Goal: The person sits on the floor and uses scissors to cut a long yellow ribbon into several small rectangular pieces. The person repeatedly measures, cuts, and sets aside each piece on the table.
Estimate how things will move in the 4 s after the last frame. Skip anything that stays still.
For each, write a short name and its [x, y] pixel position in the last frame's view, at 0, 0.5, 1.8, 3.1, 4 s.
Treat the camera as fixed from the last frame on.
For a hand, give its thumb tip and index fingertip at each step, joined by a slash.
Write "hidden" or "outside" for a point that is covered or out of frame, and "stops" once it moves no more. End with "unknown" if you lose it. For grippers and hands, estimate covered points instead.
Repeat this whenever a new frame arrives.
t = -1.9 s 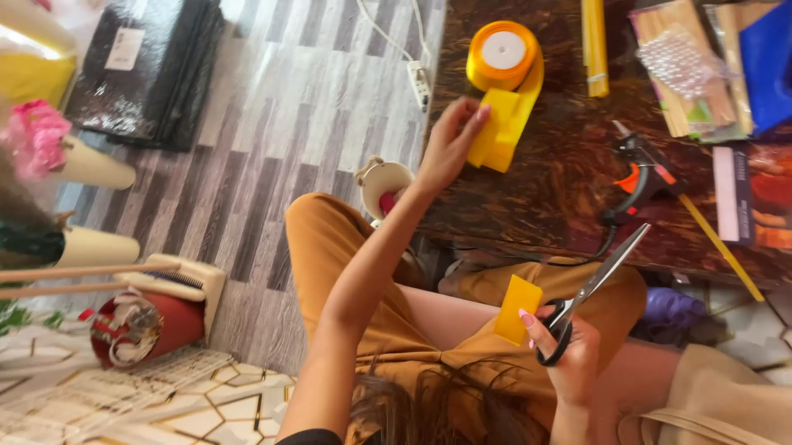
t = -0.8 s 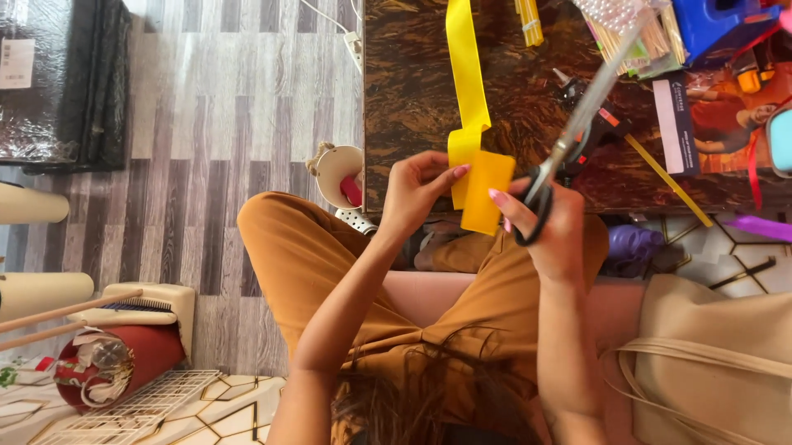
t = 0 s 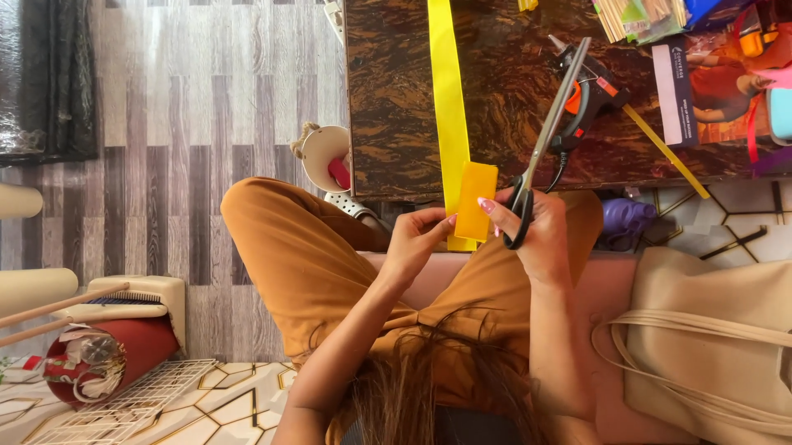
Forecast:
black-handled scissors: [536, 161] [509, 171] [502, 170] [498, 178] [518, 228]
long yellow ribbon: [449, 105] [446, 104] [446, 112] [448, 108] [429, 103]
small yellow ribbon piece: [475, 201] [460, 211] [453, 215] [449, 224] [423, 230]
left hand: [458, 219]/[464, 216] [443, 214]/[464, 219] [442, 221]/[458, 226] [446, 205]/[459, 206] [423, 201]/[438, 223]
right hand: [481, 201]/[490, 204] [466, 211]/[474, 210] [460, 218]/[468, 213] [458, 219]/[466, 220] [533, 257]/[558, 254]

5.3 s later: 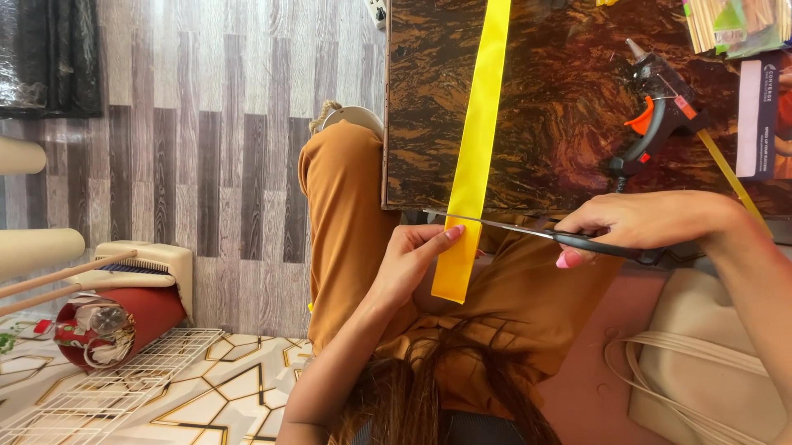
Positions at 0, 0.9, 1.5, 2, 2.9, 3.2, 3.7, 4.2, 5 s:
black-handled scissors: [544, 234] [532, 233] [524, 231] [512, 214] [753, 87] outside outside [569, 204] [604, 176]
long yellow ribbon: [480, 117] [481, 117] [482, 116] [487, 75] [487, 75] [487, 75] [487, 75] [487, 75] [483, 85]
small yellow ribbon piece: [455, 261] [454, 260] [456, 261] [458, 256] [444, 224] [441, 229] [428, 225] [485, 243] [518, 206]
small yellow ribbon piece: hidden hidden hidden hidden [665, 150] outside outside stops
left hand: [459, 228]/[465, 257] [459, 229]/[470, 253] [461, 229]/[470, 255] [456, 229]/[472, 255] [442, 216]/[464, 214] [439, 222]/[443, 239] [422, 213]/[440, 213] [484, 228]/[494, 229] [465, 177]/[445, 167]
right hand: [553, 262]/[597, 246] [545, 261]/[592, 251] [536, 259]/[585, 242] [528, 259]/[526, 259] [655, 150]/[668, 140] outside outside [498, 250]/[503, 232] [519, 212]/[526, 213]

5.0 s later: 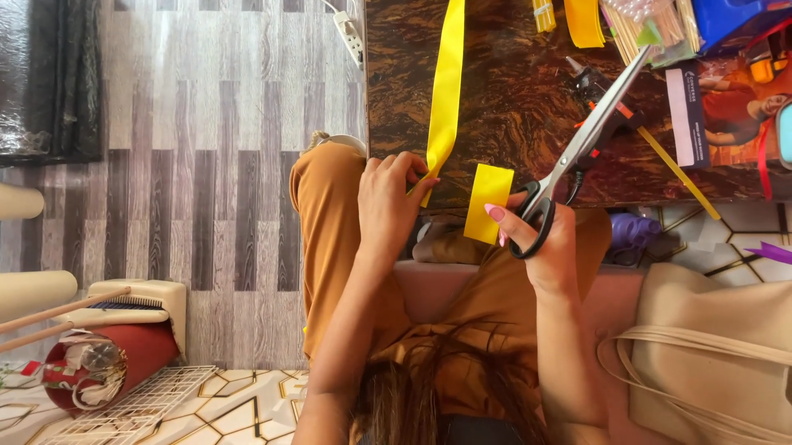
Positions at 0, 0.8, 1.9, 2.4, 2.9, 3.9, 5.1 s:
black-handled scissors: [559, 171] [564, 160] [529, 172] [547, 178] [527, 175] [527, 171] [518, 177]
long yellow ribbon: [445, 99] [454, 113] [474, 103] stops
small yellow ribbon piece: [489, 204] [492, 197] [473, 201] [462, 205] [467, 205] [470, 208] [465, 218]
left hand: [440, 182]/[421, 175] [463, 211]/[449, 196] [460, 238]/[482, 225] [461, 217]/[477, 226] [462, 220]/[467, 244] [468, 230]/[469, 253] [467, 194]/[472, 201]
right hand: [491, 208]/[497, 210] [498, 202]/[503, 199] [474, 199]/[485, 197] [486, 201]/[494, 190] [480, 211]/[485, 209] [483, 215]/[487, 215] [477, 226]/[481, 225]

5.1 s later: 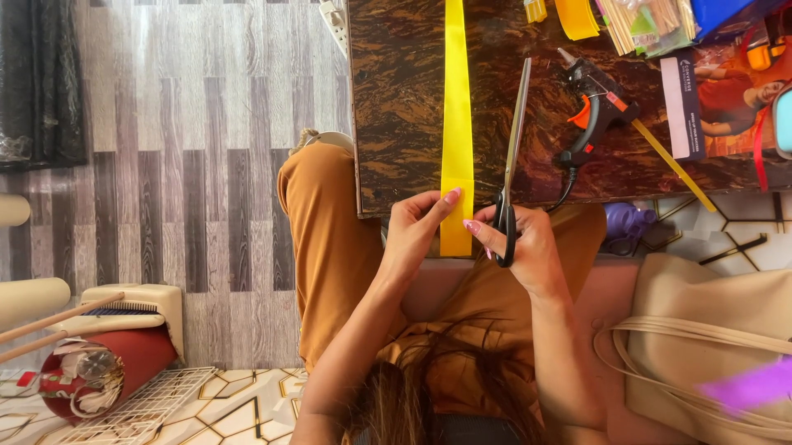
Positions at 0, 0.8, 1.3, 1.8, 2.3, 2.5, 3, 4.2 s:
black-handled scissors: [510, 176] [511, 241] [514, 243] [475, 226] [479, 225] [482, 224] [482, 225] [468, 222]
long yellow ribbon: [458, 105] [429, 110] [420, 117] stops
small yellow ribbon piece: [457, 219] [419, 240] [398, 243] stops
left hand: [457, 195]/[464, 201] [423, 213]/[429, 232] [403, 218]/[409, 238] stops
right hand: [468, 226]/[474, 225] [531, 275]/[534, 284] [531, 270]/[547, 273] [490, 246]/[518, 250] [491, 244]/[526, 240] [493, 243]/[530, 237] [494, 243]/[533, 244] [483, 242]/[518, 247]

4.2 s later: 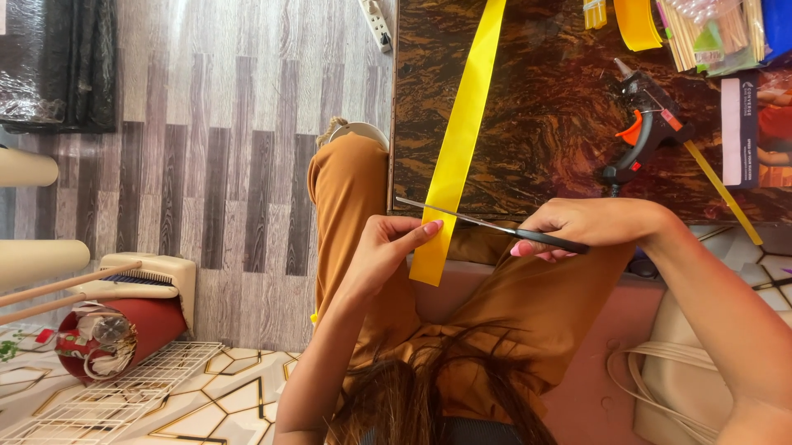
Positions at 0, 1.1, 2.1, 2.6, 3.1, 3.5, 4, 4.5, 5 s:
black-handled scissors: [501, 229] [501, 221] [577, 225] [598, 225] [605, 229] [609, 200] [519, 156] [515, 155] [509, 154]
long yellow ribbon: [467, 117] [463, 101] [467, 102] [472, 99] [491, 78] [496, 107] [484, 94] [485, 102] [484, 102]
small yellow ribbon piece: [431, 248] [456, 256] [514, 247] [524, 252] [530, 255] [531, 237] [472, 198] stops
left hand: [438, 224]/[443, 243] [459, 241]/[465, 238] [454, 172]/[434, 128] [454, 174]/[442, 144] [440, 128]/[457, 129] [485, 180]/[477, 174] [455, 200]/[462, 192] stops
right hand: [515, 251]/[550, 260] [460, 262]/[469, 246] [523, 262]/[534, 260] [534, 268]/[544, 267] [538, 270]/[548, 269] [541, 248]/[552, 246] [486, 203]/[493, 198] [484, 204]/[489, 201] [482, 204]/[485, 200]

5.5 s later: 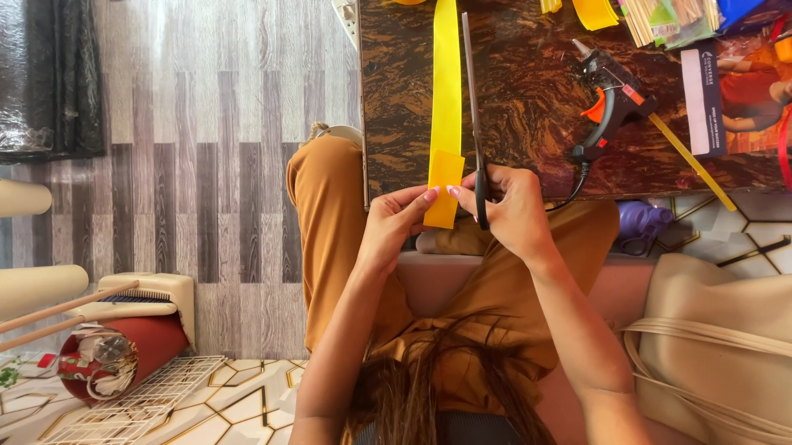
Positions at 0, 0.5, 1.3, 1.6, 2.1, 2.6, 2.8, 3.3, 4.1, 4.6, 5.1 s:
black-handled scissors: [478, 142] [476, 143] [516, 207] [554, 206] [534, 170] [515, 175] [517, 175] [516, 180] [519, 181] [507, 180] [499, 180]
long yellow ribbon: [447, 93] [446, 93] [435, 95] [438, 99] [438, 99] [438, 105] stops
small yellow ribbon piece: [443, 189] [443, 190] [425, 194] [432, 203] [435, 211] [435, 215] stops
left hand: [438, 191]/[443, 184] [437, 192]/[442, 184] [415, 196]/[424, 192] [423, 205]/[434, 201] [425, 210]/[435, 210] [427, 214]/[437, 214] stops
right hand: [455, 193]/[459, 189] [455, 193]/[459, 189] [521, 252]/[518, 255] [579, 240]/[603, 249] [550, 193]/[599, 182] [531, 193]/[581, 191] [533, 194]/[577, 194] [546, 197]/[576, 202] [531, 201]/[575, 203] [522, 204]/[569, 200] [515, 202]/[559, 202]

